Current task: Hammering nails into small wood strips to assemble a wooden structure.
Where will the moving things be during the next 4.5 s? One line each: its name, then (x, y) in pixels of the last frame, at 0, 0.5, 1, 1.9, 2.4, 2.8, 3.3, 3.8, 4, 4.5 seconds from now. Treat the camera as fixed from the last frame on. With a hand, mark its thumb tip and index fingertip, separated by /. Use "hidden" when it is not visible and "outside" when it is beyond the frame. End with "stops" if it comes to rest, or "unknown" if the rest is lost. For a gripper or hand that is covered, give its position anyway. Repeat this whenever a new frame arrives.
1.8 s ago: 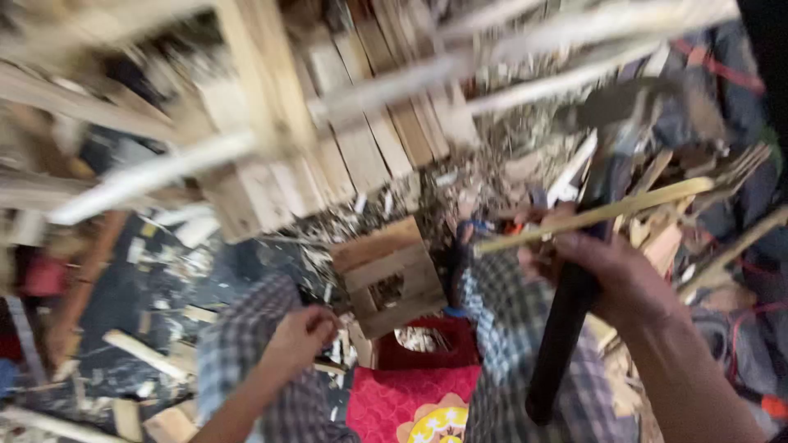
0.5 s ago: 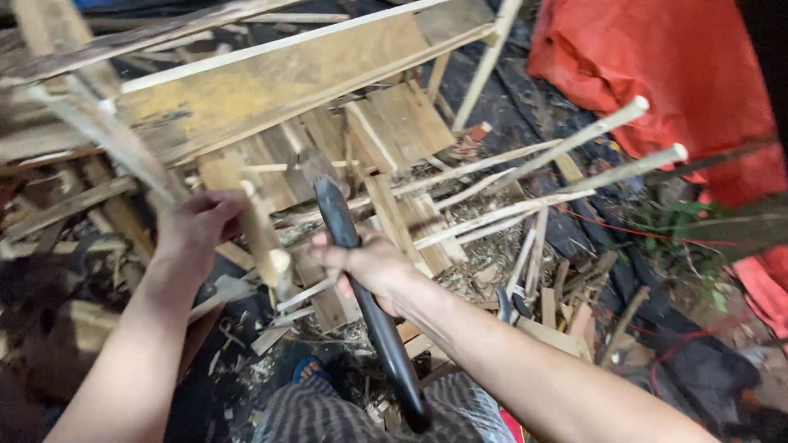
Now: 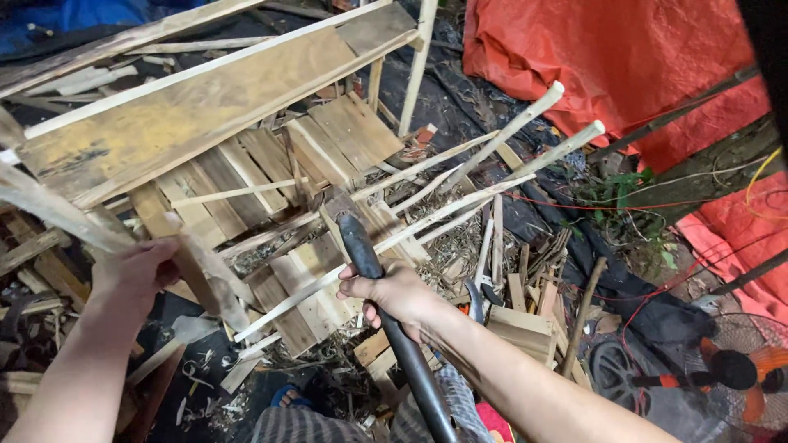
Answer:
black-handled hammer: (387, 314) (396, 321) (395, 320) (446, 321) (502, 361) (503, 365) (497, 361) (491, 358) (488, 362) (504, 373)
short yellowish wood strip: (195, 268) (193, 279) (195, 276) (217, 288) (211, 283) (206, 276) (204, 273) (205, 273) (202, 271) (203, 255)
left hand: (168, 242)/(170, 244) (164, 242)/(170, 244) (171, 242)/(170, 247) (187, 258)/(194, 253) (217, 290)/(215, 286) (216, 292)/(215, 284) (222, 287)/(224, 278) (222, 286)/(231, 284) (220, 285)/(224, 279) (224, 279)/(232, 272)
right hand: (347, 289)/(346, 282) (358, 296)/(357, 290) (358, 299)/(355, 293) (406, 295)/(403, 292) (470, 340)/(466, 334) (472, 343)/(465, 337) (465, 343)/(462, 340) (463, 344)/(459, 338) (460, 346)/(454, 343) (483, 365)/(477, 364)

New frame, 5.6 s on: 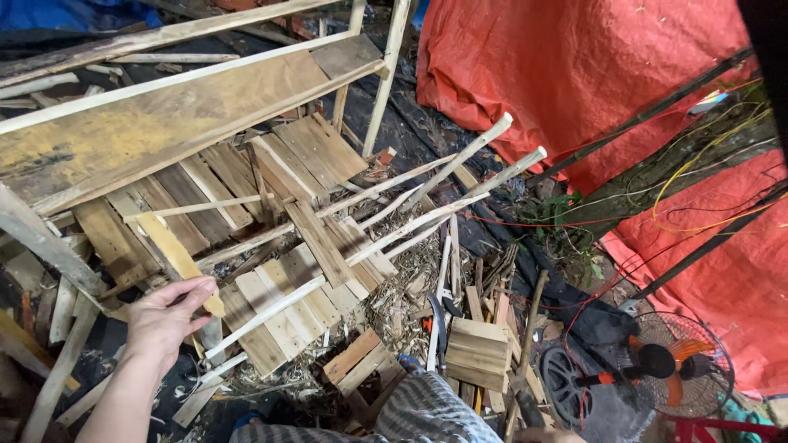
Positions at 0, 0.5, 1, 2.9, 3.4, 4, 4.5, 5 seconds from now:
black-handled hammer: hidden hidden (500, 420) hidden hidden (440, 425) (377, 418) (292, 337)
short yellowish wood strip: (181, 262) (177, 261) (171, 279) (168, 291) stops
left hand: (207, 289)/(208, 281) (206, 288)/(207, 279) (194, 309)/(193, 296) (62, 356)/(67, 353) (52, 439)/(66, 417) (60, 321)/(63, 333) (141, 226)/(131, 227) (172, 230)/(160, 227)

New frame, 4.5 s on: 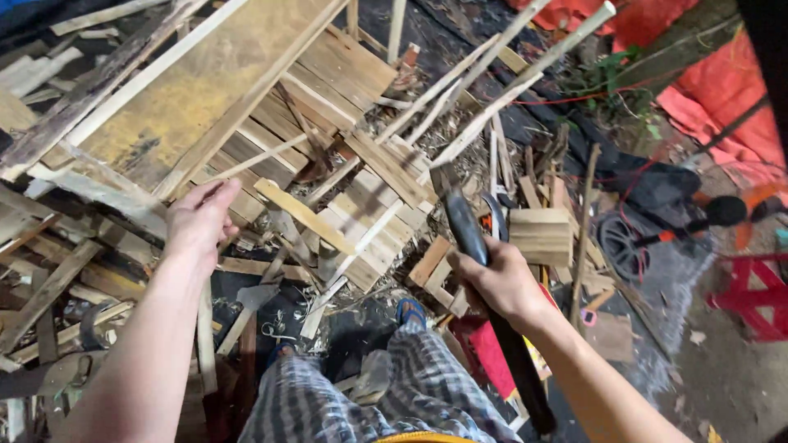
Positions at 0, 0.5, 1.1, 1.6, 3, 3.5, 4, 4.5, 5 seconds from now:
black-handled hammer: (490, 293) (397, 247) (378, 271) (378, 271) (370, 288) (371, 284) stops
left hand: (238, 180)/(225, 184) (265, 178)/(248, 180) (267, 189)/(263, 180) (270, 191)/(269, 183) (271, 193)/(263, 193) (268, 194)/(263, 194) (268, 193)/(264, 195) (268, 190)/(263, 195) (272, 189)/(270, 188)
right hand: (455, 263)/(462, 270) (352, 228)/(364, 219) (333, 245)/(342, 237) (344, 252)/(356, 246) (335, 260)/(345, 247) stops

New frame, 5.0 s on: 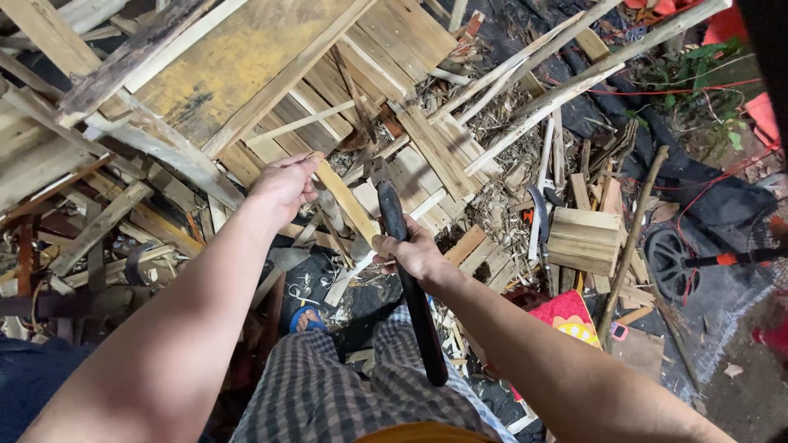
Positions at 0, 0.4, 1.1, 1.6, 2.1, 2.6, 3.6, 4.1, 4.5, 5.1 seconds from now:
left hand: (318, 156)/(315, 154) (319, 151)/(315, 150) (326, 199)/(319, 185) (328, 195)/(313, 180) (330, 193)/(310, 175) (325, 193)/(309, 181) (318, 201)/(315, 194) (363, 227)/(361, 219) (361, 225)/(359, 215) (367, 228)/(367, 222)

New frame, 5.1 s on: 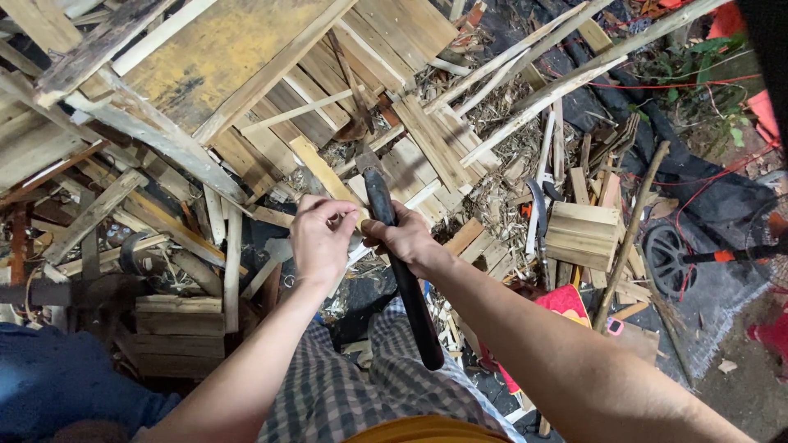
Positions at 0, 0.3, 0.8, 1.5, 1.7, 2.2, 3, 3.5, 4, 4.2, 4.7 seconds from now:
black-handled hammer: (399, 256) (399, 256) (398, 255) (398, 254) (398, 255) (396, 257) (433, 283) (424, 299) stops
left hand: (355, 215)/(355, 209) (365, 219)/(365, 215) (361, 216)/(362, 212) (366, 215)/(364, 211) (369, 205)/(352, 201) (361, 219)/(362, 215) (360, 220)/(363, 214) (358, 221)/(361, 218) (356, 220)/(360, 218) (358, 216)/(360, 214) (353, 224)/(356, 216)
right hand: (363, 225)/(368, 214) (360, 224)/(368, 213) (364, 218)/(372, 210) (362, 219)/(369, 212) (360, 219)/(369, 213) (358, 220)/(370, 217) (395, 242)/(398, 236) (389, 271)/(400, 265) (387, 273)/(398, 264) (385, 268)/(397, 262) (386, 273)/(399, 272)

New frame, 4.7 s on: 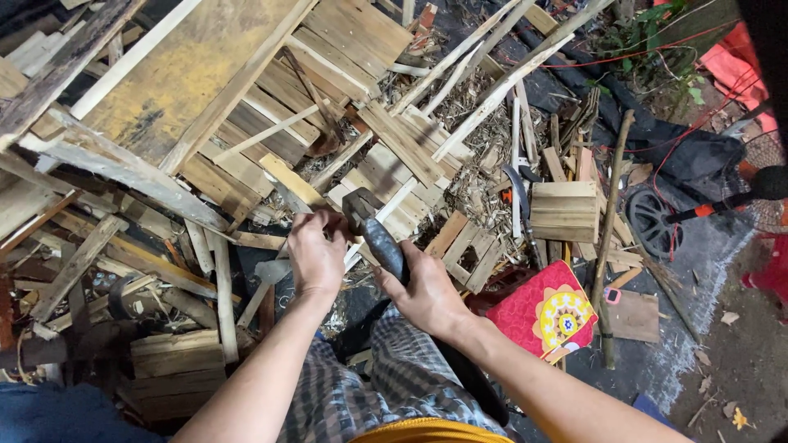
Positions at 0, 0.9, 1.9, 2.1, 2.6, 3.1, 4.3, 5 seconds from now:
black-handled hammer: (419, 298) (419, 297) (421, 296) (418, 287) (414, 287) (418, 281) (415, 299) (410, 302)

